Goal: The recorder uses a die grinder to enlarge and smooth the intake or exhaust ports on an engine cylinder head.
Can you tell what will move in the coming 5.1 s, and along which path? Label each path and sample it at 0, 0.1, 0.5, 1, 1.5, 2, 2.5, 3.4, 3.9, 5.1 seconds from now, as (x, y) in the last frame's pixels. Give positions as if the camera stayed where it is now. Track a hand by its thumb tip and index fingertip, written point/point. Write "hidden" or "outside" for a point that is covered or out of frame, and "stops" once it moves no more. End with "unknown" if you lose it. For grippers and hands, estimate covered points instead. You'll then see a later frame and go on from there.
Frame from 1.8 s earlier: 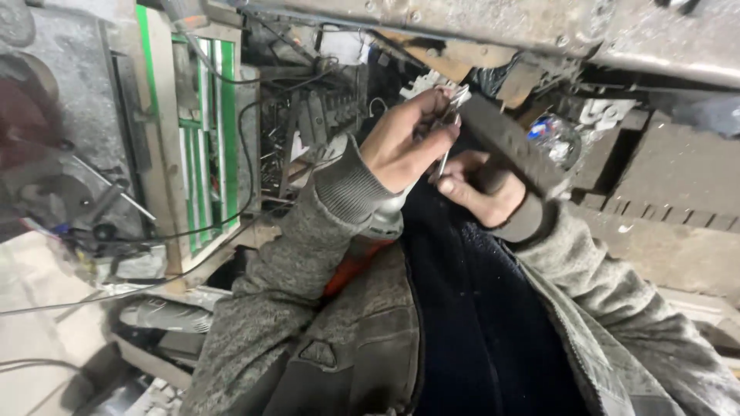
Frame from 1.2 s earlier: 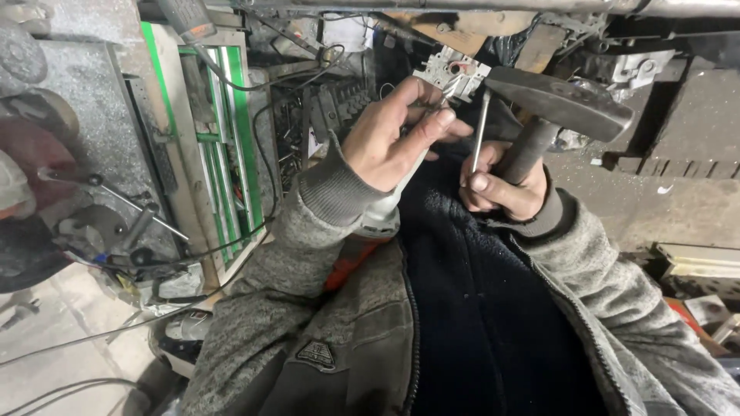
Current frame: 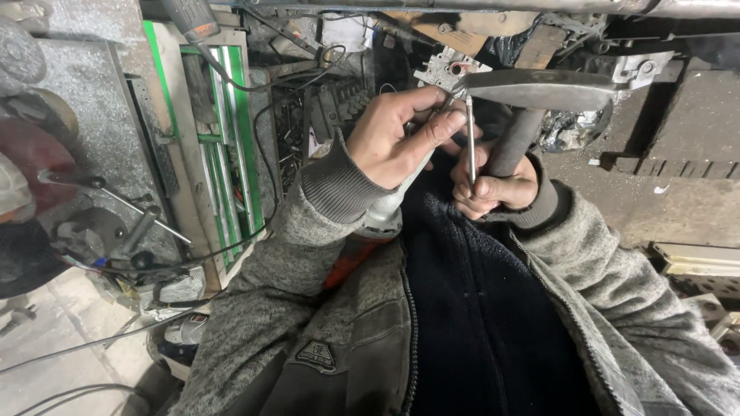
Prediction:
red and grey die grinder: (379, 216) (380, 215) (380, 217) (379, 217) (380, 219) (378, 219) (378, 219) (363, 209) stops
steel hammer: (527, 110) (521, 108) (516, 103) (518, 105) (514, 105) (517, 102) (604, 104) (421, 249) (423, 231) (462, 218)
thin steel pin punch: (471, 140) (467, 139) (466, 138) (465, 142) (458, 142) (455, 132) (449, 140) (416, 124) (404, 123) (402, 126)
left hand: (459, 121)/(465, 125) (458, 120)/(465, 125) (457, 116)/(463, 125) (465, 124)/(457, 131) (467, 126)/(464, 127) (463, 130)/(467, 107) (460, 126)/(470, 107) (425, 108)/(437, 88) (409, 105)/(422, 85) (418, 121)/(416, 63)
right hand: (482, 186)/(473, 192) (476, 185)/(469, 190) (481, 181)/(472, 186) (476, 181)/(460, 180) (461, 181)/(457, 188) (460, 177)/(450, 180) (537, 156)/(538, 130) (437, 256)/(452, 222) (427, 236)/(456, 205) (449, 215)/(459, 167)

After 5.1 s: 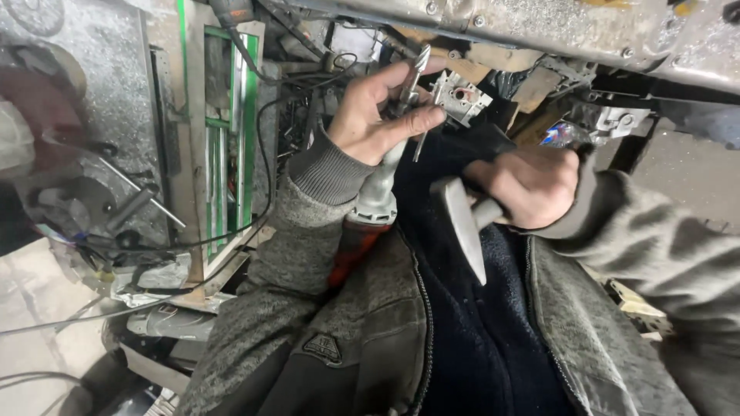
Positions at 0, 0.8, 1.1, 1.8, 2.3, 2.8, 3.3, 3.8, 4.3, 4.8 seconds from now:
steel hammer: (474, 222) (427, 220) (427, 220) (425, 221) (459, 232) (456, 222) (445, 201) (492, 164) (528, 100) (515, 90)
thin steel pin punch: (425, 125) (431, 117) (431, 118) (430, 119) (429, 124) (427, 121) (419, 120) (429, 117) (463, 86) (449, 93)
left hand: (442, 121)/(446, 64) (441, 104)/(437, 102) (438, 97)/(435, 104) (441, 103)/(435, 103) (441, 98)/(434, 102) (431, 91)/(430, 95) (427, 89)/(429, 91) (433, 93)/(428, 101) (424, 85)/(432, 63) (429, 89)/(430, 63)
right hand: (462, 218)/(475, 172) (435, 173)/(425, 149) (435, 174)/(421, 150) (427, 190)/(419, 152) (456, 216)/(487, 197) (460, 210)/(494, 192) (445, 201)/(491, 180) (454, 165)/(456, 143) (460, 137)/(468, 132) (456, 133)/(454, 145)

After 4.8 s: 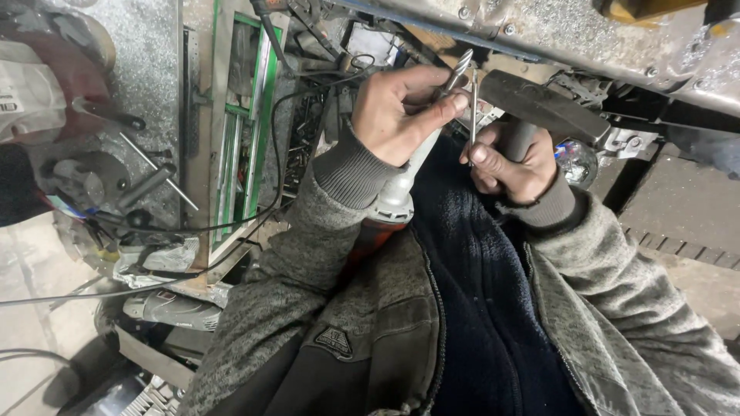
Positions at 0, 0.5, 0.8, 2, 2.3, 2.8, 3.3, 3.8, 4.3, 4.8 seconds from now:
steel hammer: (534, 116) (526, 113) (525, 113) (508, 129) (509, 127) (510, 127) (506, 128) (487, 206) (474, 198) (470, 201)
thin steel pin punch: (473, 111) (467, 115) (468, 115) (458, 119) (459, 119) (459, 119) (457, 119) (454, 128) (449, 121) (434, 119)
left hand: (457, 103)/(461, 80) (452, 99)/(461, 82) (458, 99)/(463, 76) (457, 102)/(463, 97) (457, 103)/(463, 96) (456, 105)/(461, 97) (454, 104)/(460, 98) (449, 102)/(454, 106) (445, 96)/(450, 103) (426, 103)/(434, 105)
right hand: (475, 149)/(470, 160) (473, 150)/(469, 161) (472, 153)/(470, 162) (460, 155)/(460, 119) (458, 151)/(460, 110) (460, 154)/(464, 119) (461, 153)/(466, 115) (481, 190)/(512, 163) (475, 180)/(512, 168) (473, 183)/(509, 170)

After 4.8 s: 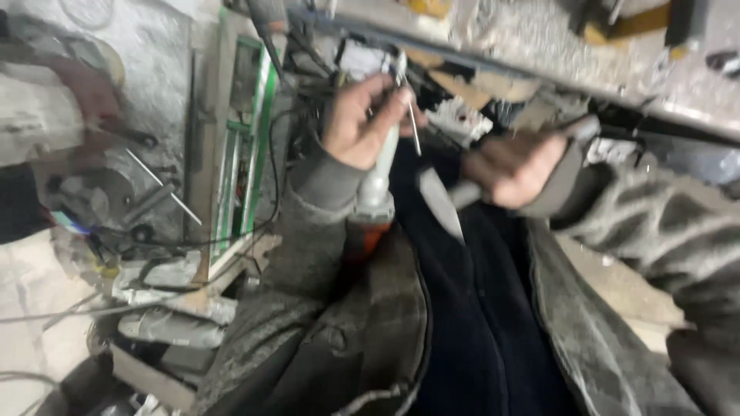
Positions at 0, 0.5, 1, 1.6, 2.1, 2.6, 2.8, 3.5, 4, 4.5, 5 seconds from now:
steel hammer: (457, 199) (452, 216) (446, 226) (449, 207) (437, 194) (437, 198) (448, 185) (441, 211) (442, 201) (481, 179) (453, 135)
thin steel pin punch: (413, 120) (411, 125) (409, 131) (400, 111) (409, 114) (404, 122) (403, 125) (407, 125) (406, 131) (397, 134) (408, 132)
left hand: (404, 105)/(413, 107) (403, 102)/(411, 104) (404, 104)/(411, 104) (395, 90)/(402, 91) (405, 93)/(411, 96) (400, 97)/(407, 97) (401, 103)/(406, 107) (404, 102)/(409, 108) (399, 106)/(405, 111) (397, 112)/(404, 115) (404, 113)/(410, 117)
right hand: (458, 180)/(494, 165) (451, 194)/(479, 167) (455, 201)/(470, 181) (480, 198)/(469, 176) (463, 200)/(456, 165) (461, 195)/(457, 165) (466, 193)/(470, 169) (490, 186)/(446, 166) (473, 194)/(449, 166) (476, 187)/(481, 180) (416, 163)/(422, 166)

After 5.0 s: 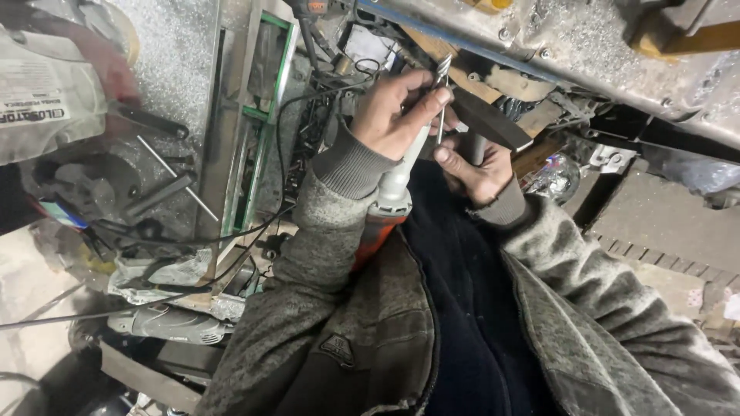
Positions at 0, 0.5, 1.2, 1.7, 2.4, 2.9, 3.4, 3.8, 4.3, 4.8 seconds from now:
steel hammer: (484, 126) (520, 120) (518, 129) (516, 131) (505, 119) (476, 201) (467, 207) (472, 184) (478, 206) (472, 138)
thin steel pin punch: (442, 116) (463, 105) (459, 115) (459, 117) (456, 117) (447, 122) (446, 120) (438, 120) (441, 124) (437, 118)
right hand: (441, 150)/(444, 154) (470, 135)/(464, 145) (468, 147)/(463, 156) (466, 150)/(460, 160) (457, 144)/(452, 156) (480, 196)/(503, 173) (465, 197)/(502, 183) (469, 184)/(497, 172) (490, 181)/(495, 160) (432, 153)/(436, 143)

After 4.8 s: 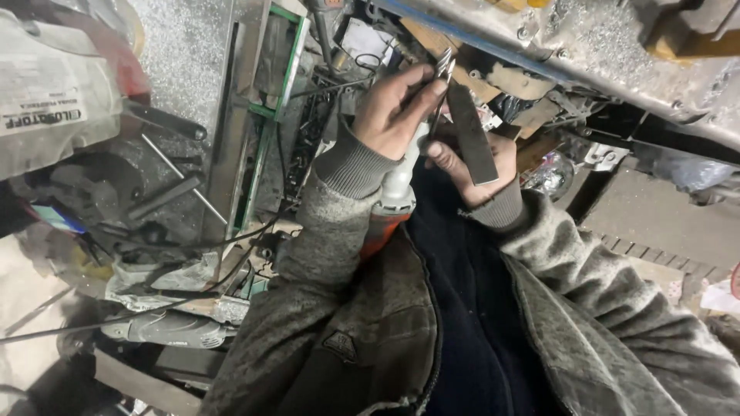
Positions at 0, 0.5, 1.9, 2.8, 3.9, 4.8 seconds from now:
steel hammer: (472, 135) (508, 118) (517, 121) (525, 124) (531, 120) (536, 114)
thin steel pin punch: (437, 113) (463, 104) (465, 111) (470, 116) (477, 109) (484, 108)
left hand: (444, 86)/(447, 90) (447, 90)/(468, 72) (459, 96)/(458, 85) (456, 107)/(462, 98) (464, 102)/(446, 91) (473, 110)/(458, 121)
right hand: (431, 150)/(435, 140) (465, 139)/(464, 103) (467, 144)/(465, 153) (485, 151)/(475, 165) (494, 146)/(486, 159) (499, 139)/(487, 157)

